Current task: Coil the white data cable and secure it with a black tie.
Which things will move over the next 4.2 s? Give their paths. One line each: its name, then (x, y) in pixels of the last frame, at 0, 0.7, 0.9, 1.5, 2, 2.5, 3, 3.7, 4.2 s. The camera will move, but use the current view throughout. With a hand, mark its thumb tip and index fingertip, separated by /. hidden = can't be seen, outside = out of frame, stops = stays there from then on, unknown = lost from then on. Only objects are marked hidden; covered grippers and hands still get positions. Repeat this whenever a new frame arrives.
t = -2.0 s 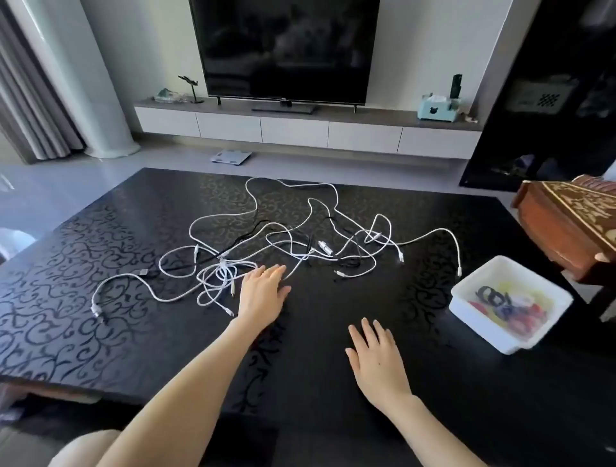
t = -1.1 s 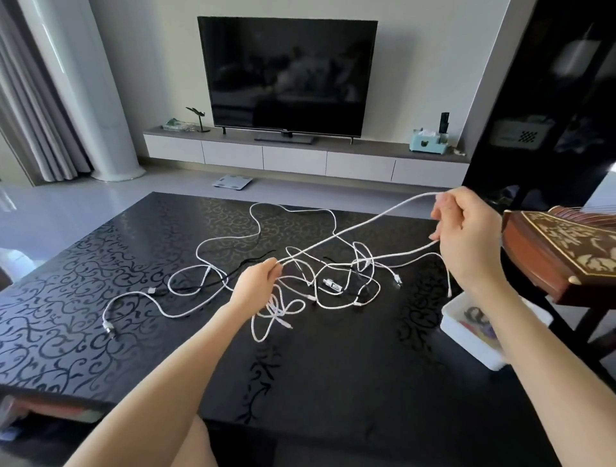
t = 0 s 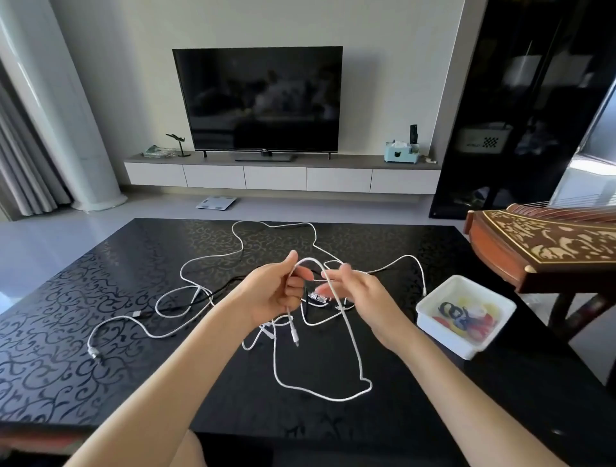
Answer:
long white data cable: (332, 289) (319, 280) (316, 284) (312, 286) (315, 276) (311, 267) (307, 263) (310, 252) (289, 215)
left hand: (298, 252)/(308, 278) (281, 227)/(290, 211) (273, 213)/(270, 191) (313, 253)/(319, 226) (316, 267)/(344, 283) (293, 237)/(328, 226) (296, 238)/(315, 247) (277, 220)/(306, 205) (222, 162)/(250, 147)
right hand: (336, 266)/(316, 277) (338, 313)/(329, 318) (340, 336)/(332, 346) (340, 285)/(332, 290) (334, 240)/(333, 241) (328, 270)/(313, 269) (312, 268)/(296, 285) (333, 297)/(330, 297) (361, 283)/(360, 297)

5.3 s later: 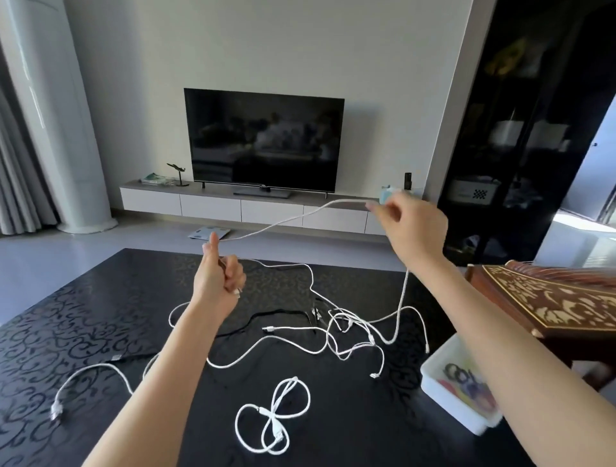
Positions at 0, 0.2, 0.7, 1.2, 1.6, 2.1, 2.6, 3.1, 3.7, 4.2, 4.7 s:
long white data cable: (322, 207) (330, 288) (344, 367) (319, 350) (341, 289) (346, 318) (356, 317) (326, 332) (332, 340) (339, 364) (352, 357)
left hand: (214, 240)/(224, 231) (209, 265)/(214, 256) (276, 324)/(280, 319) (272, 318)/(279, 316) (270, 317)/(289, 325) (281, 323)/(299, 344) (287, 326)/(313, 341) (295, 318)/(318, 331) (307, 315)/(331, 337) (339, 346)/(358, 382) (344, 351)/(357, 393)
right hand: (370, 200)/(390, 218) (407, 296)/(425, 312) (379, 367)/(371, 400) (345, 394)/(345, 389) (414, 268)/(415, 276) (415, 341)/(414, 344) (404, 299)/(371, 310) (376, 326)/(370, 333) (343, 334)/(334, 345) (342, 337)/(337, 343) (353, 326)/(348, 334)

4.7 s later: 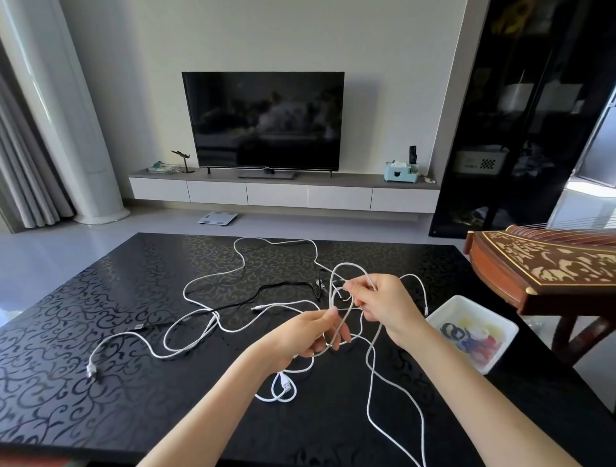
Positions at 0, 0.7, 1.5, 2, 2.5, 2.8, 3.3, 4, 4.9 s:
long white data cable: (345, 308) (343, 312) (344, 325) (346, 305) (328, 291) (329, 304) (326, 312) (267, 269) (325, 340)
left hand: (337, 303)/(349, 338) (339, 315)/(344, 355) (355, 330)/(368, 346) (337, 288)/(355, 312) (326, 292)/(330, 307) (326, 290)/(333, 308) (324, 290)/(330, 308) (275, 236)/(268, 244) (328, 329)/(330, 349)
right hand: (346, 282)/(341, 289) (334, 294)/(339, 303) (329, 294)/(334, 302) (338, 277)/(342, 286) (367, 275)/(361, 276) (338, 298)/(337, 307) (333, 309)/(333, 319) (335, 348)/(330, 356) (337, 301)/(348, 312)

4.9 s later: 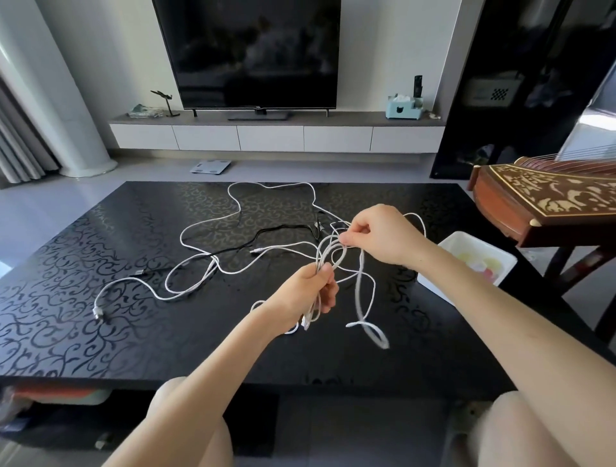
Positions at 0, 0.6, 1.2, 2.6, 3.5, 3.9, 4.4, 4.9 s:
long white data cable: (325, 274) (315, 261) (259, 209) (317, 257) (232, 221) (307, 259) (312, 258) (314, 260)
left hand: (328, 265)/(330, 282) (316, 233)/(327, 250) (253, 184)/(260, 199) (325, 233)/(337, 249) (231, 195)/(239, 203) (307, 209)/(304, 250) (343, 241)/(322, 257) (333, 242)/(323, 257)
right hand: (337, 236)/(348, 246) (346, 229)/(339, 234) (362, 247)/(358, 259) (333, 212)/(333, 216) (355, 300)/(348, 304) (332, 225)/(339, 235) (327, 206)/(329, 215) (335, 201)/(347, 218)

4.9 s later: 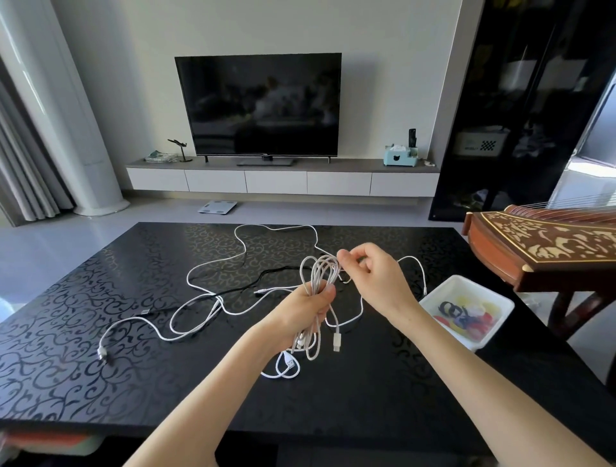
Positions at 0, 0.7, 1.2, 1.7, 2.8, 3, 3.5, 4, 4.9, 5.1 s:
long white data cable: (316, 303) (346, 308) (357, 318) (355, 353) (354, 340) (356, 337) (366, 337) (362, 341) (361, 339) (351, 341)
white plastic box: (467, 312) (467, 312) (468, 306) (426, 330) (392, 326) (395, 326) (418, 329) (416, 329) (398, 324) (395, 325)
clear plastic lid: (468, 308) (468, 308) (468, 303) (426, 327) (403, 311) (405, 310) (426, 313) (426, 313) (415, 316) (417, 314)
left hand: (333, 286)/(324, 300) (362, 310)/(344, 320) (360, 301)/(356, 326) (370, 323)/(370, 345) (371, 313)/(373, 323) (375, 313)/(376, 326) (386, 324)/(383, 337) (380, 328)/(383, 338) (384, 324)/(364, 339) (372, 324)/(362, 341)
right hand: (334, 249)/(346, 264) (348, 286)/(352, 299) (429, 315)/(443, 317) (413, 368)/(412, 365) (396, 327)/(397, 320) (397, 326)/(400, 328) (398, 340)/(407, 323) (384, 317)/(402, 318) (399, 340)/(413, 352) (408, 333)/(417, 346)

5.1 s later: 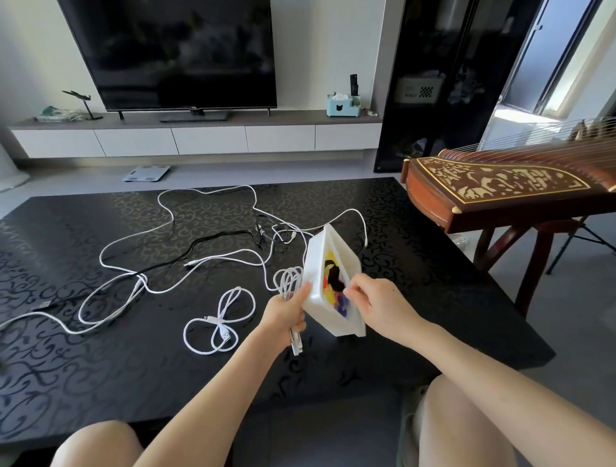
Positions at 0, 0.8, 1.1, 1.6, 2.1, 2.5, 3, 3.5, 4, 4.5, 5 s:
long white data cable: (290, 303) (296, 290) (282, 293) (295, 280) (316, 280) (299, 280) (323, 279) (366, 264) (384, 265) (382, 254) (380, 254)
white plastic box: (330, 282) (331, 292) (323, 295) (335, 268) (400, 278) stops
clear plastic lid: (346, 270) (349, 247) (389, 243) (387, 305) stops
black cable tie: (333, 276) (328, 287) (317, 294) (318, 266) (385, 280) (381, 278) (405, 277) (410, 255) (417, 251) (437, 248) (441, 242)
left hand: (310, 284)/(301, 302) (296, 295)/(290, 301) (285, 297)/(282, 304) (302, 277)/(299, 284) (330, 266)/(335, 281) (314, 263)/(315, 278) (350, 269)/(343, 278) (383, 267)/(376, 272) (409, 271)/(399, 274) (398, 250)/(390, 260) (396, 255)/(385, 261)
right hand: (343, 289)/(353, 300) (370, 237)/(376, 248) (428, 215)/(428, 226) (408, 261)/(403, 279) (439, 288)/(443, 293) (383, 278)/(391, 275) (395, 267)/(397, 275) (413, 252)/(411, 254) (424, 250)/(420, 252) (444, 244)/(447, 248) (450, 239)/(450, 240)

